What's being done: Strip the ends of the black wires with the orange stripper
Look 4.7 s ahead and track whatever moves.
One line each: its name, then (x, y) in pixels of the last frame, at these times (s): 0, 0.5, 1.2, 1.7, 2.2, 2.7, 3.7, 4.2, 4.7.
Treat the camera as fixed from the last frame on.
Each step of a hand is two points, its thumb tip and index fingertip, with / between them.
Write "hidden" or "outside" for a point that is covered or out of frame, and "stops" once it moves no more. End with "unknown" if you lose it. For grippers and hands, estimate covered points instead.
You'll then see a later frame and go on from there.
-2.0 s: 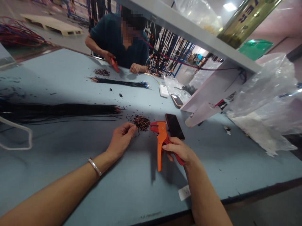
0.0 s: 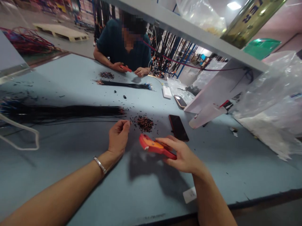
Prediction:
orange and red wire stripper: (156, 148) (154, 142) (182, 156) (171, 145) (174, 148) (166, 134) (159, 148) (155, 132) (143, 130)
right hand: (166, 158)/(155, 140) (158, 152)/(156, 137) (190, 166)/(186, 150) (174, 152)/(173, 139) (179, 154)/(177, 142) (169, 141)/(169, 130) (165, 154)/(162, 141) (166, 134)/(156, 127) (152, 129)/(143, 126)

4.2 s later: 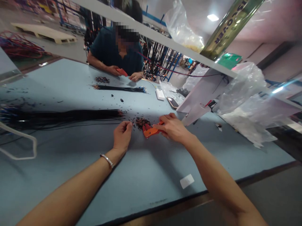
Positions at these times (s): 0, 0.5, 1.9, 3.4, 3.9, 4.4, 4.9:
orange and red wire stripper: (153, 131) (142, 130) (171, 125) (156, 142) stops
thin black wire: hidden hidden (135, 124) (142, 128) (144, 129) stops
left hand: (132, 124)/(132, 126) (127, 122)/(129, 124) (137, 125)/(138, 128) (142, 129)/(142, 131) (143, 130)/(144, 132) stops
right hand: (163, 131)/(154, 127) (151, 128)/(142, 126) (168, 131)/(164, 126) (156, 153)/(148, 147) (156, 154)/(148, 149) (157, 152)/(150, 149) (156, 154)/(150, 151)

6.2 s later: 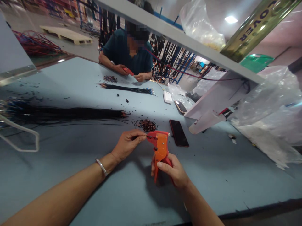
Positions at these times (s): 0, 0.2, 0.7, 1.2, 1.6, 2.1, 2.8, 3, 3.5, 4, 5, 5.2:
right hand: (158, 163)/(154, 162) (158, 162)/(156, 164) (156, 162)/(155, 164) (156, 163)/(155, 163) (156, 164)/(154, 163) (156, 163)/(154, 162) (157, 164)/(154, 161) (157, 163)/(154, 162) (156, 162)/(155, 163) (154, 161)/(154, 164) (157, 157)/(156, 162) (160, 157)/(156, 156)

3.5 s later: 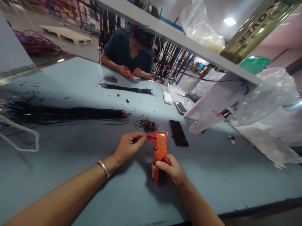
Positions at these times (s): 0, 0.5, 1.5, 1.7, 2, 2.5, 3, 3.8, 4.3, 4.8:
orange and red wire stripper: (161, 153) (160, 153) (163, 151) (164, 148) (163, 148) (162, 142) (150, 139) (147, 143) (150, 142) (150, 140)
left hand: (146, 138)/(148, 140) (145, 137)/(148, 139) (144, 135)/(144, 139) (143, 134)/(143, 138) (143, 134)/(142, 139) (144, 134)/(143, 138) (141, 131)/(141, 133) (149, 140)/(147, 139) (151, 141)/(152, 140) (151, 140)/(150, 143)
right hand: (156, 162)/(155, 163) (155, 161)/(154, 164) (157, 157)/(157, 162) (160, 157)/(156, 155) (159, 159)/(154, 154) (156, 153)/(155, 150) (152, 149)/(151, 139) (153, 150)/(153, 138) (155, 150)/(154, 139) (154, 149)/(154, 143)

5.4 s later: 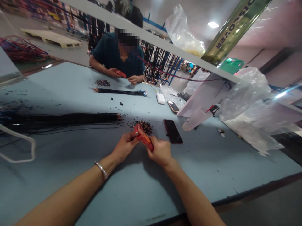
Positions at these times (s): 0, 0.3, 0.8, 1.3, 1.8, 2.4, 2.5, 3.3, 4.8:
orange and red wire stripper: (144, 138) (143, 137) (155, 138) (153, 139) (152, 140) (152, 141) (151, 142) (152, 143) (152, 145)
left hand: (145, 137)/(146, 139) (144, 135)/(145, 137) (136, 131)/(138, 133) (139, 132)/(139, 134) (137, 131)/(136, 135) (138, 131)/(138, 134) stops
right hand: (148, 145)/(149, 142) (146, 143)/(148, 141) (155, 145)/(148, 142) (149, 151)/(146, 144) (150, 151)/(145, 146) (151, 153)/(145, 148) (151, 154)/(145, 149) (152, 155)/(146, 153) (150, 154)/(147, 155)

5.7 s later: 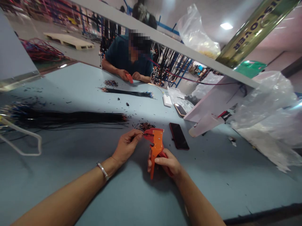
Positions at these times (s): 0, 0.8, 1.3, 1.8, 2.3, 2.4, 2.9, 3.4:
right hand: (155, 160)/(150, 158) (155, 160)/(151, 158) (154, 159)/(152, 159) (155, 159)/(152, 158) (155, 158)/(153, 159) (154, 158)/(154, 160) (152, 156)/(153, 162) (149, 155)/(154, 162)

